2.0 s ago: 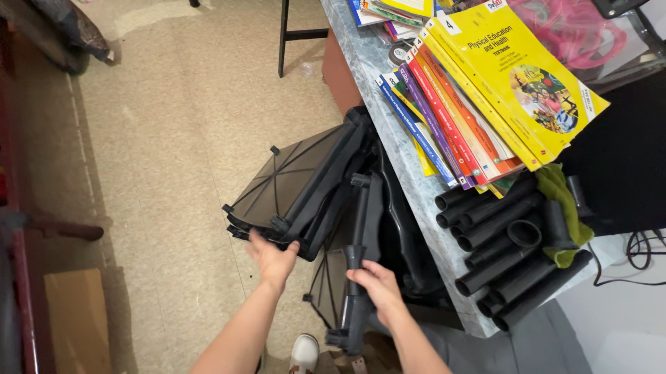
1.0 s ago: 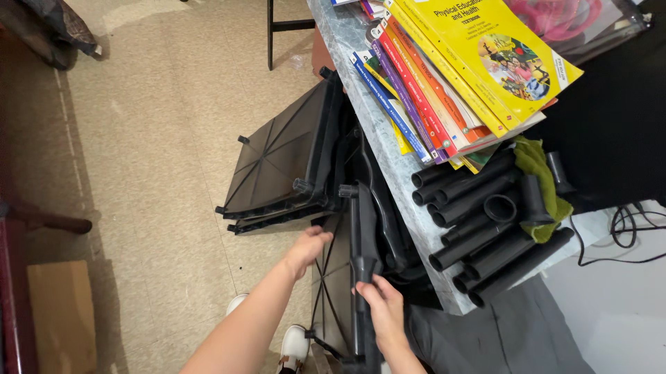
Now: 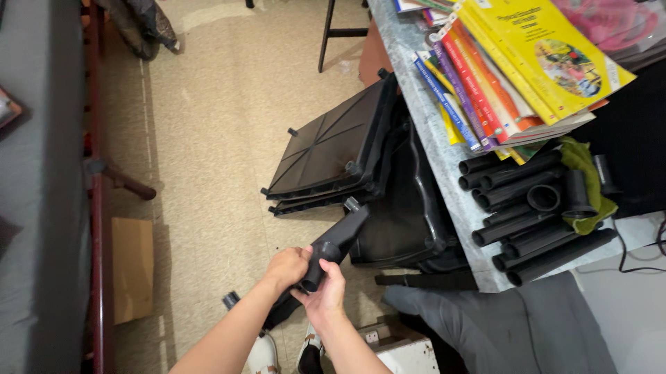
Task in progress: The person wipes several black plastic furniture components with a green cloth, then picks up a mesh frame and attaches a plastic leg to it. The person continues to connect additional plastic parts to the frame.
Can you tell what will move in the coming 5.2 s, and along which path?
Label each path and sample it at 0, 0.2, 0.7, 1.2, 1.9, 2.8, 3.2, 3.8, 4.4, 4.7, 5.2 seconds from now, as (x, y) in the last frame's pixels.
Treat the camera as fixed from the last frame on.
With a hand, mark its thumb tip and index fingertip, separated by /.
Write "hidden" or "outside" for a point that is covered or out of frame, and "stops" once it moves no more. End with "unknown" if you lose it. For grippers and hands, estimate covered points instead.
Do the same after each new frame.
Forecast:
black plastic shelf panel: (302, 272) (280, 271) (230, 271) outside outside outside outside outside outside outside outside
flared black plastic leg: (319, 266) (308, 270) (396, 240) (539, 356) outside outside outside outside outside outside outside
left hand: (309, 246)/(304, 258) (296, 250)/(279, 253) (243, 241)/(227, 261) (246, 267)/(233, 288) outside outside outside outside outside outside outside
right hand: (323, 261)/(309, 254) (309, 269)/(302, 268) (390, 238)/(383, 233) (567, 343)/(494, 352) outside outside outside outside outside outside outside

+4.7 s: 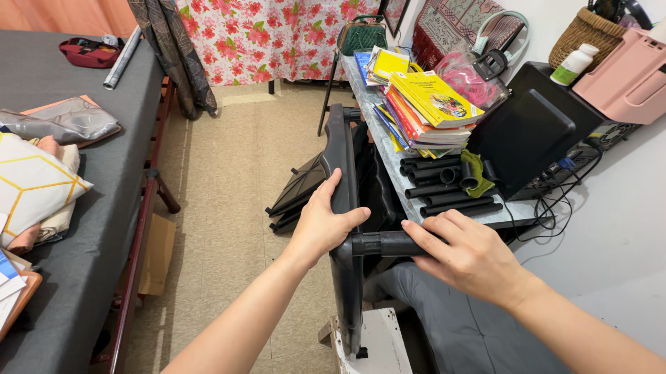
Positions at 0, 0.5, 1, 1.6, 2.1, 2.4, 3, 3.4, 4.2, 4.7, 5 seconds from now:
black plastic shelf panel: (344, 226) (348, 229) (351, 228) (354, 225) (365, 230) (364, 230) (362, 228) (356, 225) (355, 223) (350, 223) (350, 223)
flared black plastic leg: (416, 244) (411, 250) (416, 251) (418, 247) (431, 256) (433, 254) (428, 250) (416, 248) (416, 243) (410, 238) (409, 236)
left hand: (365, 214)/(334, 171) (364, 217)/(339, 171) (369, 216)/(342, 173) (370, 213)/(347, 169) (383, 218)/(360, 173) (383, 218)/(358, 175) (377, 215)/(357, 173) (368, 213)/(348, 171) (370, 208)/(349, 167) (361, 208)/(341, 166) (360, 208)/(339, 167)
right hand: (421, 261)/(407, 223) (410, 272)/(398, 235) (412, 273)/(418, 233) (422, 269)/(432, 226) (444, 223)/(439, 245) (448, 258)/(452, 233) (431, 267)/(443, 232) (436, 227)/(430, 233) (426, 219)/(425, 228) (428, 213)/(426, 218) (419, 214)/(423, 208)

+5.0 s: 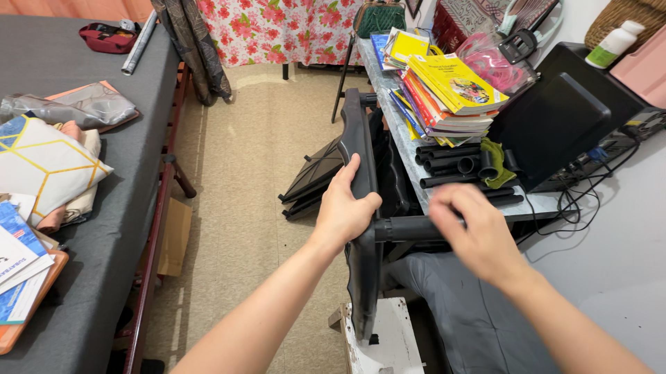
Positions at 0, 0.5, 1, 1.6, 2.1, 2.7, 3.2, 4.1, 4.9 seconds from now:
black plastic shelf panel: (363, 213) (363, 213) (354, 215) (353, 213) (360, 209) (373, 213) (373, 209) (382, 212) (382, 212)
flared black plastic leg: (425, 229) (424, 233) (409, 228) (410, 214) (426, 222) (435, 229) (445, 221) (448, 224) (449, 217)
left hand: (374, 198)/(353, 155) (375, 198)/(354, 155) (362, 196)/(343, 155) (371, 178)/(340, 149) (368, 190)/(336, 180) (374, 190)/(355, 174) (378, 185)/(358, 169) (383, 184)/(366, 165) (384, 182)/(368, 162)
right hand: (436, 206)/(440, 200) (425, 201)/(431, 223) (422, 210)/(419, 211) (414, 235)/(417, 196) (418, 232)/(422, 214) (437, 249)/(443, 240) (427, 232)/(429, 214) (422, 243)/(433, 220) (425, 227)/(431, 211)

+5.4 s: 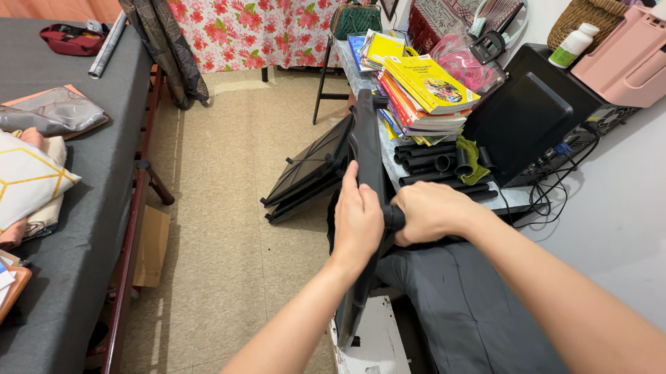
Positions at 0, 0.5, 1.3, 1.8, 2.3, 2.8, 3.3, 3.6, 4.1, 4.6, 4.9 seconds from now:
black plastic shelf panel: (365, 211) (360, 211) (354, 211) (356, 214) (351, 216) (350, 217) (351, 217) (351, 216) (347, 220) (347, 233) (338, 231)
flared black plastic leg: (427, 219) (415, 211) (424, 211) (425, 213) (415, 214) (412, 219) (418, 217) (417, 216) (420, 251) (445, 317) (432, 321)
left hand: (364, 184)/(351, 163) (358, 178)/(344, 158) (374, 180)/(343, 159) (372, 186)/(348, 163) (363, 187)/(338, 163) (363, 190)/(333, 166) (363, 191)/(337, 166) (367, 194)/(334, 168) (358, 159)/(352, 174) (395, 211)/(363, 196) (403, 241)/(359, 215)
right hand: (407, 241)/(409, 224) (399, 222)/(399, 202) (403, 216)/(409, 202) (399, 228)/(403, 208) (399, 221)/(400, 210) (388, 234)/(394, 212) (404, 227)/(405, 214) (394, 232)/(400, 219) (398, 271)/(401, 245) (386, 153)/(401, 140) (358, 148)/(379, 135)

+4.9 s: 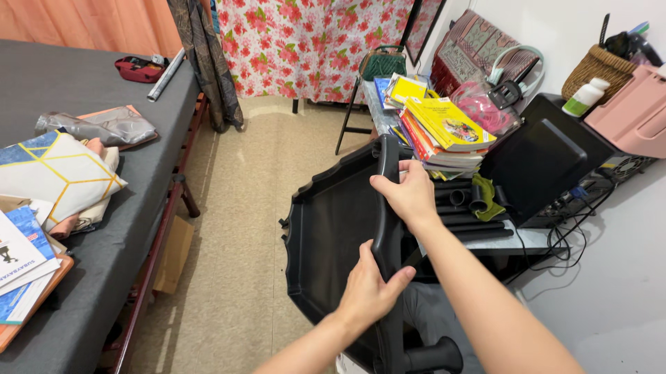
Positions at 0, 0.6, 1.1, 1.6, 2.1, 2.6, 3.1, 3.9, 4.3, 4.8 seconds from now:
black plastic shelf panel: (349, 255) (379, 297) (356, 288) (343, 256) (352, 243) (355, 245) (367, 267) (377, 319) (387, 339) (391, 328)
flared black plastic leg: (435, 356) outside outside hidden hidden hidden hidden hidden hidden hidden
flared black plastic leg: (458, 197) (458, 197) (458, 197) (458, 197) (458, 197) (451, 195) (460, 191) (462, 285) (486, 298) (511, 292)
left hand: (411, 271)/(370, 241) (395, 175)/(356, 171) (385, 176)/(378, 175) (367, 173)/(357, 171) (356, 175)/(347, 176) (363, 183)/(354, 183) (379, 188)/(369, 188) (410, 187)/(409, 184) (417, 203)/(419, 201) (432, 206)/(417, 204)
right hand: (375, 177)/(396, 168) (361, 238)/(387, 215) (411, 247)/(417, 237) (460, 229)/(464, 225) (444, 224)/(448, 209) (445, 217)/(454, 206) (437, 209)/(460, 198) (446, 264)/(469, 246) (456, 265)/(472, 242) (477, 284)/(491, 244)

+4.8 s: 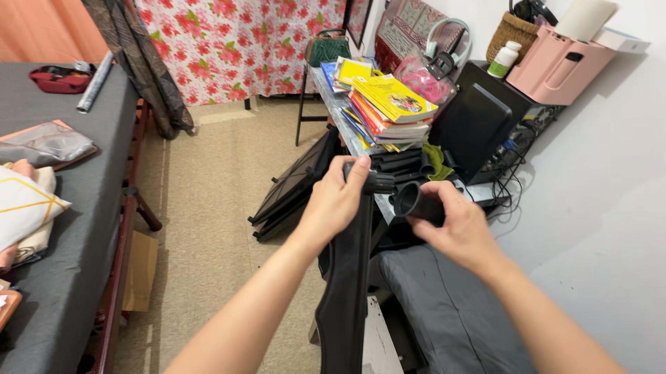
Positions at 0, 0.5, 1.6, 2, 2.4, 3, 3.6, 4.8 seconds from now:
black plastic shelf panel: (346, 275) (350, 271) (349, 259) (347, 254) (347, 253) (347, 253) (346, 253) (354, 256)
flared black plastic leg: (419, 204) (403, 179) (429, 148) (424, 156) (420, 162) (416, 161) (414, 160) (412, 153)
left hand: (365, 158)/(356, 162) (363, 156)/(358, 166) (363, 149)/(357, 157) (360, 145)/(354, 155) (359, 145)/(352, 155) (362, 148)/(354, 158) (361, 149)/(352, 157) (374, 152)/(364, 158)
right hand: (416, 223)/(423, 187) (399, 196)/(398, 167) (437, 154)/(434, 152) (429, 174)/(435, 145) (424, 186)/(434, 156) (428, 171)/(418, 162) (419, 189)/(427, 164) (397, 193)/(405, 166)

